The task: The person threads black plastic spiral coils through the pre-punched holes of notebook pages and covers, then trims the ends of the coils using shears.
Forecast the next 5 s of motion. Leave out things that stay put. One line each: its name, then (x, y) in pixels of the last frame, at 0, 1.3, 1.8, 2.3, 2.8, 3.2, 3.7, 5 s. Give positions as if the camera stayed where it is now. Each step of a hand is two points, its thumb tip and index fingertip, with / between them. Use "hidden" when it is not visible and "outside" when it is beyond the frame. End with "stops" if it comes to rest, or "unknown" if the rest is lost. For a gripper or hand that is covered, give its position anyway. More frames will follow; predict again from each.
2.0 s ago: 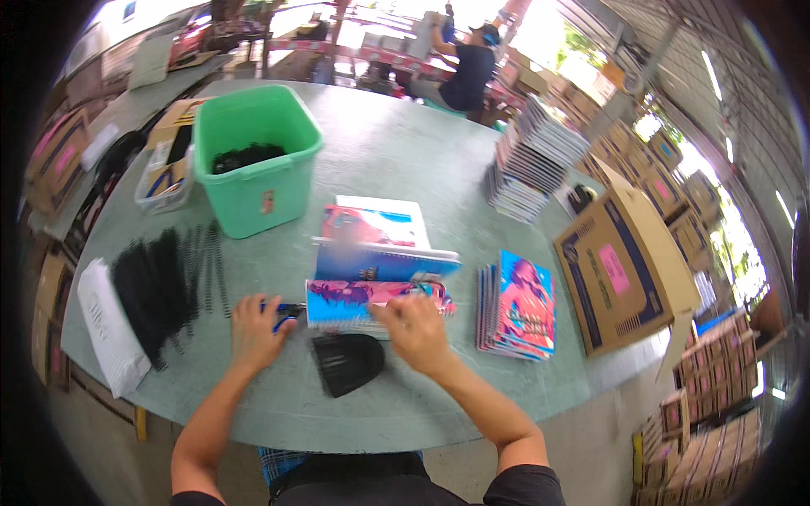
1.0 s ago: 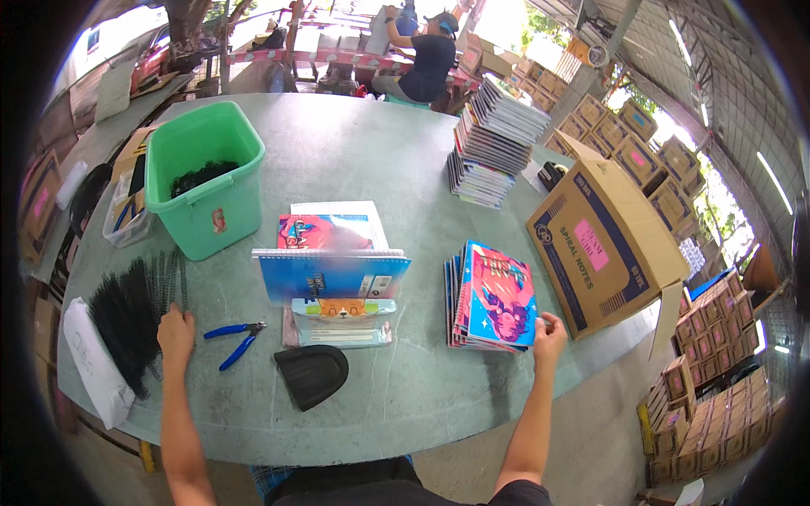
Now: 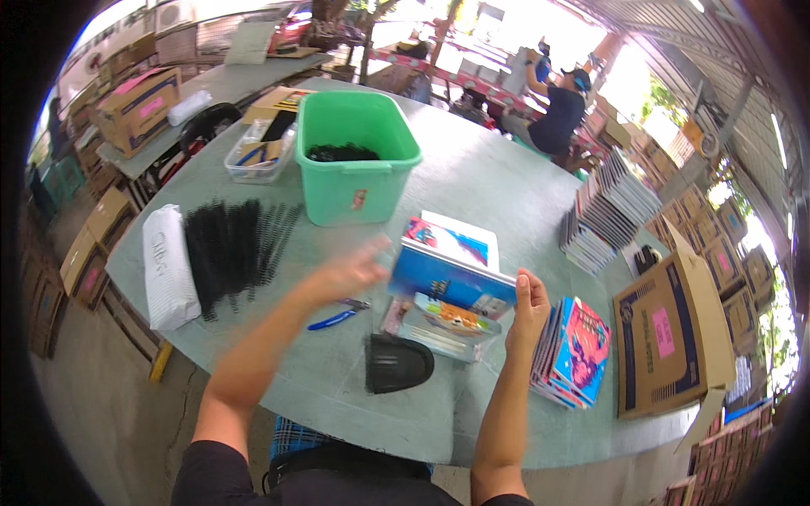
black rubber pad: (397, 363) (397, 363) (397, 363) (397, 363) (397, 363) (414, 369) (398, 261) (436, 286)
blue-backed notebook: (453, 281) (464, 295) (461, 295) (462, 292) (466, 288) (464, 289) (460, 292) (457, 292)
black spiral coil: hidden hidden (360, 266) (391, 268) (349, 254) (376, 254) (417, 263) (467, 278)
left hand: (383, 273)/(384, 238) (402, 272)/(398, 261) (391, 271)/(386, 262) (405, 271)/(392, 257) (397, 265)/(389, 260) (416, 355)/(420, 335) (385, 266)/(403, 244) (430, 277)/(440, 258)
right hand: (524, 285)/(522, 281) (419, 271)/(421, 259) (420, 279)/(416, 267) (413, 280)/(414, 263) (416, 267)/(421, 255) (423, 259)/(428, 248) (449, 280)/(451, 275) (484, 290)/(482, 288)

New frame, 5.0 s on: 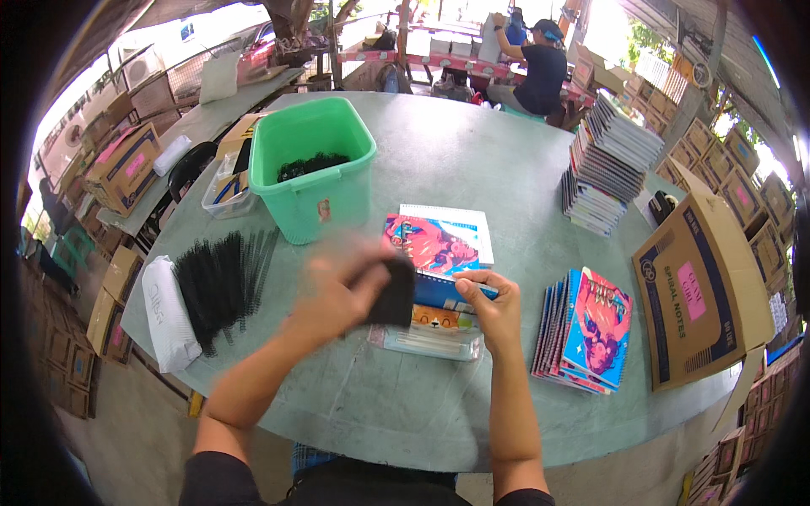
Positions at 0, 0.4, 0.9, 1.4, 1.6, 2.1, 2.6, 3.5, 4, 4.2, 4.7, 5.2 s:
blue-handled shears: (318, 323) (318, 323) (318, 323) (318, 323) (318, 323) (318, 323) (318, 323) (333, 277) (327, 276) (326, 319) (329, 286) (318, 309)
black rubber pad: (390, 291) (402, 317) (432, 314) (443, 343) (426, 391) (416, 387) stops
blue-backed notebook: (428, 288) (430, 286) (421, 285) (419, 278) (412, 282) (404, 286) (422, 281) (396, 294) (393, 294) (404, 292) (396, 282) (579, 233)
black spiral coil: (424, 275) (420, 270) (417, 268) (412, 264) (406, 266) (396, 268) (419, 267) (403, 271) (402, 276) (413, 276) (401, 262) (631, 241)
left hand: (382, 282)/(387, 259) (384, 274)/(390, 253) (420, 276)/(426, 256) (444, 319)/(455, 306) (437, 369)/(443, 352) (475, 301)/(478, 285) (436, 323)/(435, 304) (346, 288)/(341, 285) (338, 288)/(323, 282) (339, 297)/(348, 303) (341, 294)/(345, 292) (327, 319)/(326, 310)
right hand: (455, 281)/(455, 279) (453, 287)/(453, 284) (494, 267)/(454, 282) (482, 276)/(457, 270) (458, 288)/(455, 261) (465, 302)/(467, 308) (476, 296)/(476, 285) (357, 260)/(336, 252) (355, 267)/(339, 251) (361, 267)/(364, 251) (340, 215)/(339, 170) (604, 226)/(620, 218)

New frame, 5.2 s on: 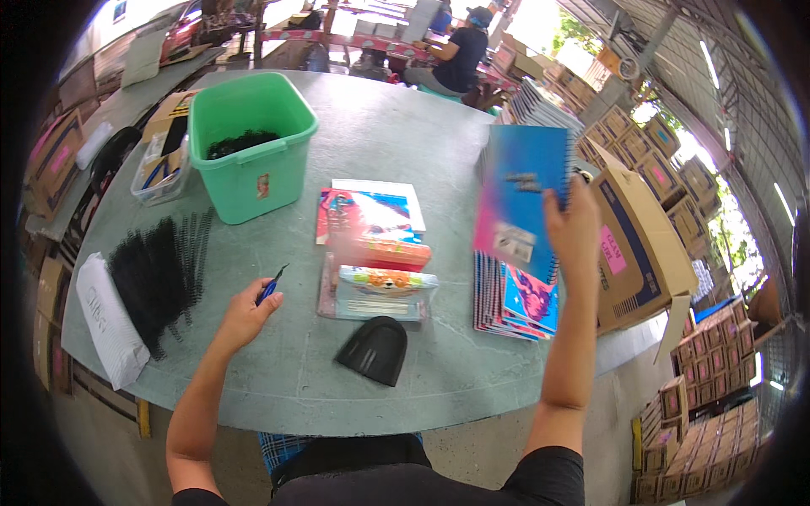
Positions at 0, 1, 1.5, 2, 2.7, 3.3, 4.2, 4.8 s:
blue-handled shears: (270, 287) (272, 300) (273, 300) (275, 301) (277, 301) (278, 302) (281, 303) (270, 295)
blue-backed notebook: (523, 199) (514, 246) stops
stack of unbound notebooks: (371, 213) (371, 213) (369, 204) (372, 201) (368, 205) (368, 202) (369, 201) (388, 201)
right hand: (541, 193)/(554, 188) (369, 249)/(342, 220) (360, 236)/(333, 202) (353, 225)/(344, 195) (359, 229)/(332, 207) (359, 238)/(329, 208) (354, 232)/(340, 211) (375, 201)/(348, 181)

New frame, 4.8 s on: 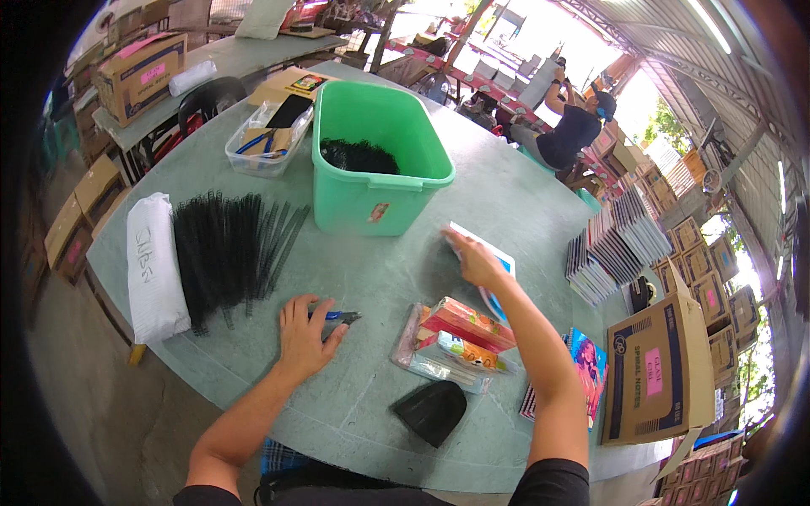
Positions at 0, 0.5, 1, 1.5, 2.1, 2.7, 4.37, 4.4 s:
blue-handled shears: (334, 316) (314, 328) stops
stack of unbound notebooks: (485, 269) (503, 227) (474, 270) (470, 279) (461, 277) (461, 277) (465, 320) (465, 320)
left hand: (343, 329)/(332, 305) (458, 235)/(457, 210) (442, 272)/(443, 239) (441, 268)/(446, 231) (432, 287)/(429, 265) (432, 274)/(430, 235) (283, 271)/(267, 262) (282, 270)/(267, 263)
right hand: (467, 261)/(448, 232) (553, 273)/(572, 243) (495, 283)/(502, 274) (503, 271)/(497, 265) (472, 289)/(479, 282) (500, 274)/(496, 267) (535, 319)/(525, 309) (536, 320)/(526, 309)

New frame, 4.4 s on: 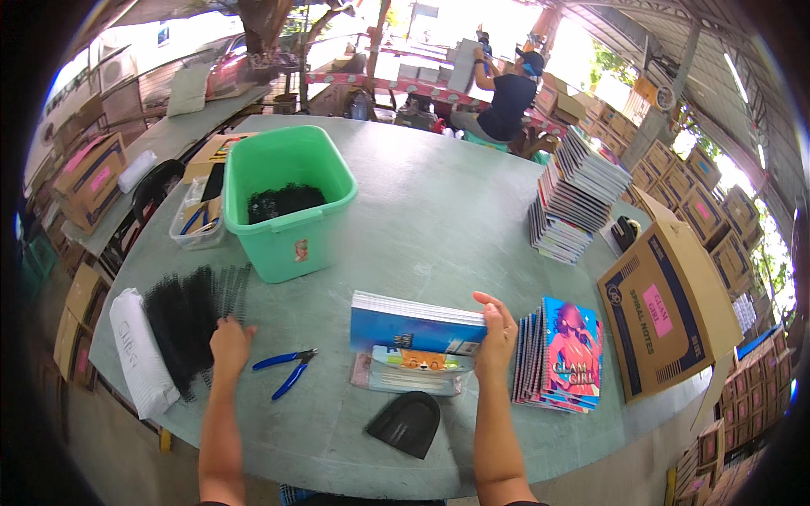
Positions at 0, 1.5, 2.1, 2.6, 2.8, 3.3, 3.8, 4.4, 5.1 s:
black rubber pad: (406, 423) (406, 423) (406, 423) (406, 423) (406, 423) (406, 423) (406, 423) (353, 353) (318, 326)
stack of unbound notebooks: (418, 326) (439, 318) stops
blue-backed notebook: hidden (421, 359) (417, 342) (420, 342) (420, 342) (425, 340) (430, 340) (419, 339) (423, 337)
black spiral coil: (238, 299) (302, 335) (310, 327) (324, 319) (328, 322) (312, 321) (317, 308) (296, 329) (363, 331)
left hand: (249, 324)/(235, 321) (319, 342)/(322, 336) (343, 327)/(342, 313) (347, 329)/(342, 313) (340, 331)/(333, 322) (332, 329)/(328, 315) (366, 356)/(352, 345) (338, 359)/(341, 339) (334, 334)/(339, 321)
right hand: (490, 307)/(478, 298) (403, 368)/(387, 356) (360, 318)/(375, 307) (366, 331)/(368, 313) (356, 324)/(360, 311) (358, 322)/(363, 310) (362, 320)/(365, 313) (415, 340)/(419, 328) (395, 334)/(397, 329)

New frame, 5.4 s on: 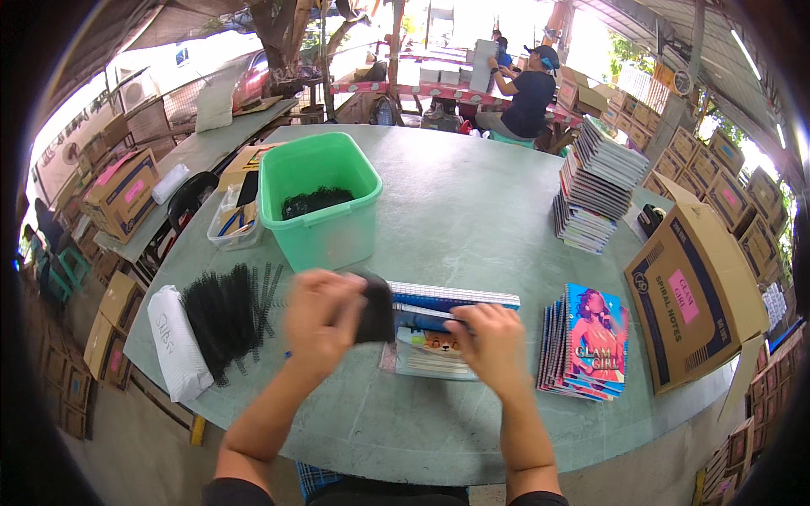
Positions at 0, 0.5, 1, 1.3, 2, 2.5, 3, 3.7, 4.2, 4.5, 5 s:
black rubber pad: (368, 307) (374, 289) (391, 291) (416, 300) (459, 350) (450, 407) (434, 393) stops
blue-backed notebook: (437, 319) (439, 318) (448, 319) (447, 317) (423, 315) (417, 319) (420, 319) (422, 322) (416, 317) (416, 319) (430, 314)
black spiral coil: (397, 306) (407, 302) (440, 305) (443, 305) (413, 301) (412, 306) (417, 308) (417, 311) (417, 303) (414, 308) (424, 302)
left hand: (368, 314)/(374, 296) (373, 290)/(372, 268) (399, 295)/(404, 276) (417, 308)/(426, 293) (450, 325)/(458, 312) (455, 376)/(468, 363) (472, 326)/(475, 310) (466, 325)/(461, 309) (483, 328)/(490, 316) (484, 333)/(490, 323) (404, 356)/(402, 336)
right hand: (450, 323)/(455, 315) (472, 311)/(466, 310) (468, 308)/(464, 307) (466, 307)/(460, 307) (499, 297)/(462, 305) (461, 318)/(457, 311) (488, 327)/(488, 314) (487, 320)/(490, 312) (479, 330)/(478, 317) (482, 332)/(481, 323) (488, 321)/(487, 309)

